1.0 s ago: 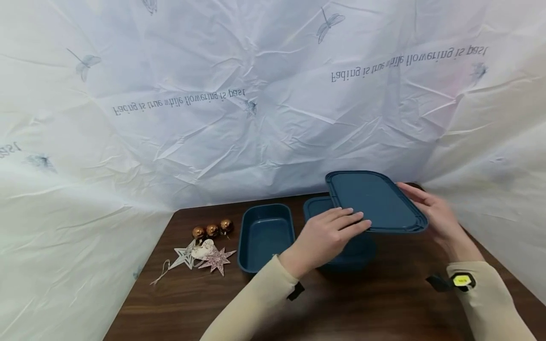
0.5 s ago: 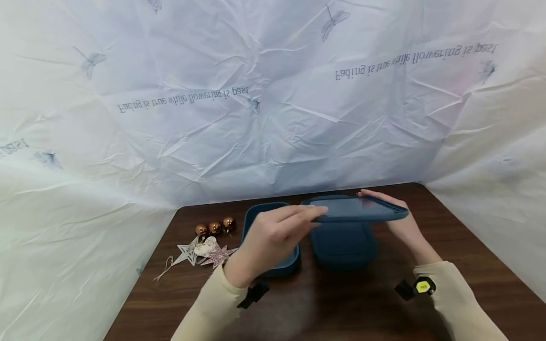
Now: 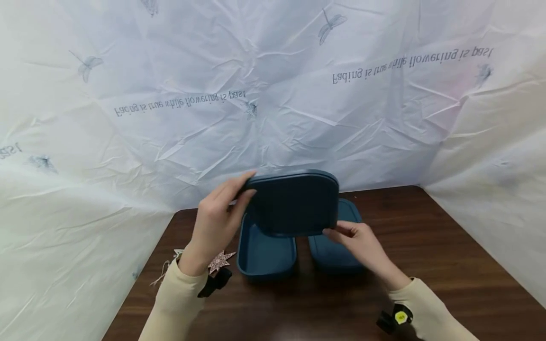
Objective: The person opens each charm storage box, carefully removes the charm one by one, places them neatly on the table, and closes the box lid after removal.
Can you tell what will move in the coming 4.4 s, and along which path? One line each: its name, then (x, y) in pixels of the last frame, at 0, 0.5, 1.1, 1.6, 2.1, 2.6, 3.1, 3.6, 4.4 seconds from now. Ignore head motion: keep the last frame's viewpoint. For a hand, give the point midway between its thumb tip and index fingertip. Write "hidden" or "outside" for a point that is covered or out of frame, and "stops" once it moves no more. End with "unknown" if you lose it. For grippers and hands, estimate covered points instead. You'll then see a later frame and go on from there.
dark teal box lid: (292, 203) (267, 214) (265, 225) (266, 230) (266, 236) (268, 239) (272, 240) stops
left hand: (256, 184) (239, 168) (245, 181) (252, 192) (254, 205) (254, 212) (260, 212) stops
right hand: (327, 230) (300, 261) (293, 247) (294, 245) (293, 247) (296, 248) (300, 252) unknown

